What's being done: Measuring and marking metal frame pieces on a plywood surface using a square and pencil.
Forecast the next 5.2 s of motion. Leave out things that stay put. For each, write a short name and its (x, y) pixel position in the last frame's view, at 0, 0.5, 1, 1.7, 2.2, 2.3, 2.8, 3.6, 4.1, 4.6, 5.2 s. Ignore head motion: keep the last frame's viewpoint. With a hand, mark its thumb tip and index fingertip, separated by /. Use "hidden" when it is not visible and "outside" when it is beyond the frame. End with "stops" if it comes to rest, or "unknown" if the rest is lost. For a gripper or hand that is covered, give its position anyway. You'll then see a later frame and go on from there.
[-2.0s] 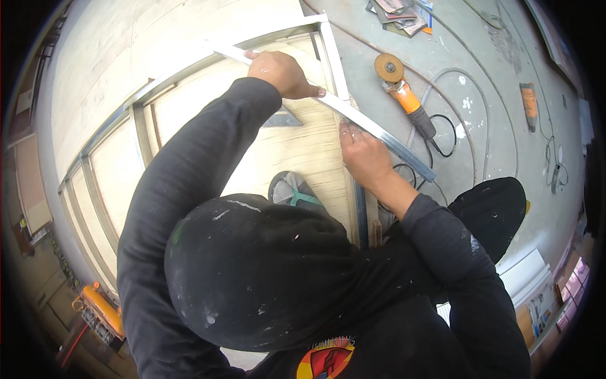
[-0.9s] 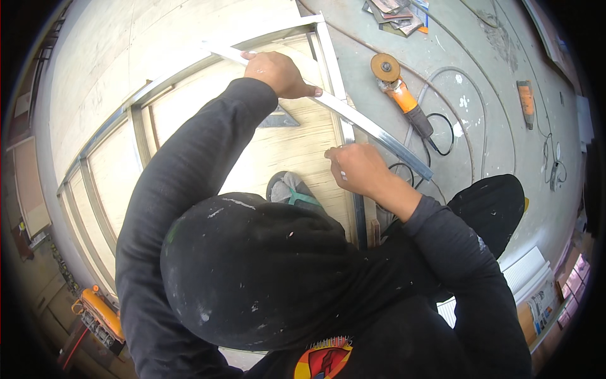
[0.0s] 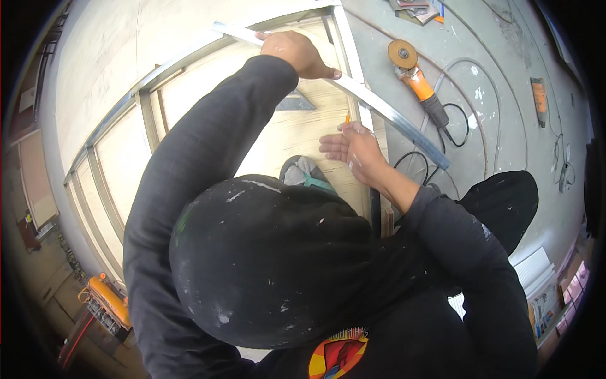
short silver metal tube: (342, 81) (339, 81) (341, 82) (340, 80) (338, 83) (338, 82) (307, 81) (214, 114) (211, 109) stops
gray triangular speed square: (295, 100) (295, 100) (295, 100) (295, 100) (295, 100) (295, 100) (295, 100) (295, 100) (295, 100) (275, 93) (326, 121)
short yellow pencil: (347, 118) (347, 110) (349, 107) (348, 107) (312, 138) (319, 144) (396, 119) (376, 131) (380, 133) (377, 131) (382, 125)
left hand: (340, 79)/(296, 65) (341, 74)/(303, 56) (340, 75)/(300, 53) (334, 76)/(299, 58) (336, 80)/(297, 62) (328, 77)/(289, 58) (278, 85)/(285, 76) (189, 185)/(182, 188) (229, 134)/(215, 127) (249, 95)/(233, 96) (276, 117)/(268, 114)
right hand: (342, 124)/(333, 129) (337, 111)/(330, 114) (341, 106)/(334, 109) (340, 107)/(333, 109) (312, 145)/(311, 145) (321, 151)/(318, 144) (393, 146)/(401, 138) (361, 163)/(372, 140) (360, 154)/(372, 132) (356, 151)/(371, 130) (375, 131)/(371, 132)

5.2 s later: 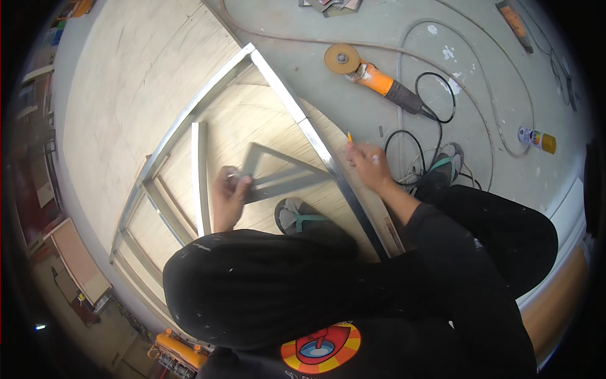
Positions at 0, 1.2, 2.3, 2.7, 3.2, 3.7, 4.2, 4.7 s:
gray triangular speed square: (276, 174) (336, 154) (338, 152) stops
short yellow pencil: (350, 139) (346, 111) (347, 110) (331, 117) (310, 128) (309, 130) (308, 130) (325, 111)
left hand: (248, 176)/(242, 175) (316, 148)/(317, 155) (316, 145)/(318, 153) stops
right hand: (343, 150)/(344, 149) (343, 130)/(341, 121) (342, 128)/(343, 120) (333, 102)/(334, 104) (309, 123)/(313, 120) (310, 121)/(314, 118) (308, 125)/(309, 122) (328, 94)/(328, 93)

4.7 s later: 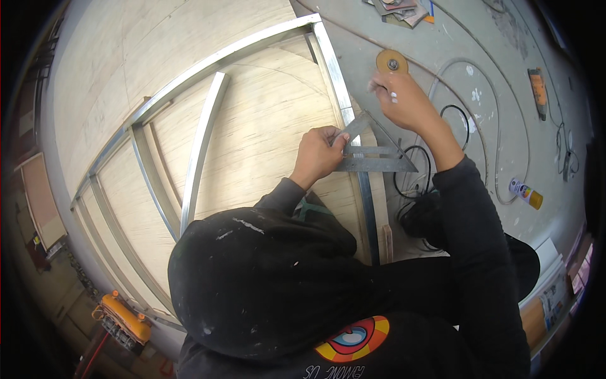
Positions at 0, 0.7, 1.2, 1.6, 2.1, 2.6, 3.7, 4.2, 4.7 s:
gray triangular speed square: (368, 151) (383, 104) (310, 124) (264, 126) (267, 124) (266, 122) (340, 91) (341, 99) (390, 59)
short yellow pencil: (369, 107) (398, 91) (317, 133) hidden hidden hidden (375, 112) (356, 115) hidden
left hand: (345, 135)/(342, 144) (288, 123)/(300, 124) (332, 173)/(295, 122) (279, 156)/(240, 127) (281, 155)/(246, 135) (273, 149)/(247, 134) (335, 63)/(348, 74) (324, 67)/(341, 83) (390, 49)/(389, 35)
right hand: (376, 92)/(375, 91) (398, 95)/(393, 106) (318, 147)/(323, 141) (319, 185)/(318, 176) (319, 182)/(321, 179) (318, 177)/(318, 173) (364, 121)/(366, 113) (361, 134)/(351, 121) (380, 91)/(377, 95)

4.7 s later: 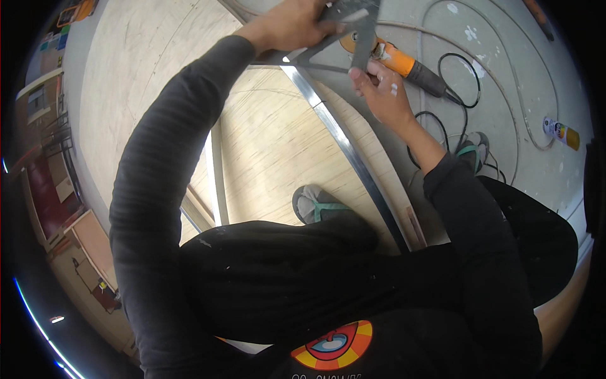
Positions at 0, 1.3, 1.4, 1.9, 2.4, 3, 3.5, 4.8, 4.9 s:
gray triangular speed square: (346, 36) (323, 93) (322, 94) (322, 96) (323, 94) (323, 94) (322, 93) (325, 91) (327, 91)
short yellow pencil: hidden (346, 96) (346, 96) (357, 100) (345, 110) stops
left hand: (337, 27)/(334, 12) (297, 73)/(311, 72) (302, 71)/(321, 73) (294, 70)/(317, 77) (292, 70)/(315, 77) (294, 70)/(317, 77) (294, 69)/(317, 77) (300, 72)/(319, 78) (305, 75)/(318, 79)
right hand: (350, 73)/(354, 77) (351, 114)/(343, 100) (352, 115)/(343, 100) (358, 105)/(350, 98) (350, 111)/(346, 109) (349, 108)/(349, 107) (348, 107)/(348, 107) (351, 104)/(351, 105) (353, 106)/(352, 106)

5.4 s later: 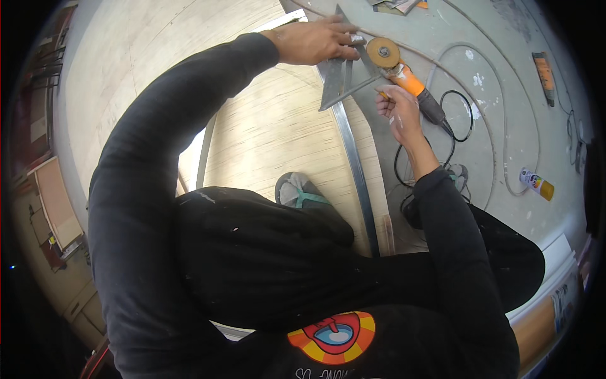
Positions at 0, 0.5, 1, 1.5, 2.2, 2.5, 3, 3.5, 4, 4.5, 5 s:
gray triangular speed square: (345, 68) (320, 88) (310, 98) (346, 140) (340, 142) stops
short yellow pencil: (383, 96) hidden hidden hidden (361, 93) (359, 94) (359, 94) (360, 94) (354, 97) stops
left hand: (333, 49)/(356, 55) (305, 74)/(331, 81) (323, 65)/(361, 64) (335, 124)/(327, 126) (329, 121)/(335, 119) stops
right hand: (386, 87)/(377, 89) (354, 90)/(355, 98) (344, 97)/(347, 101) (356, 111)/(359, 112) (356, 92)/(354, 91) (354, 95)/(350, 93) (355, 96)/(351, 95) (355, 97)/(352, 96) (350, 100)/(351, 99) (344, 103)/(345, 102) (347, 101)/(351, 99)

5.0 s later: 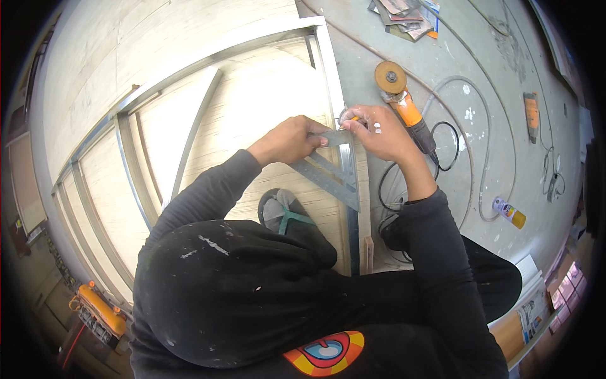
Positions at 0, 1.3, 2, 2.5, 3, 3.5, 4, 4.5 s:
gray triangular speed square: (333, 163) (318, 161) (303, 151) (325, 101) (332, 99) (342, 99) (345, 97) (318, 101)
short yellow pencil: (355, 118) (337, 119) hidden hidden (327, 179) (318, 173) (309, 167) (327, 155)
left hand: (324, 140)/(330, 135) (330, 186)/(337, 188) (312, 142)/(283, 93) (327, 93)/(310, 60) (323, 90)/(320, 90) (326, 86)/(320, 91) (325, 87)/(318, 92) (279, 101)/(284, 84)
right hand: (349, 123)/(351, 121) (336, 115)/(327, 113) (313, 131)/(310, 123) (359, 140)/(358, 136) (327, 188)/(322, 178) (323, 177)/(321, 167) (307, 168)/(307, 159) (311, 161)/(313, 152)

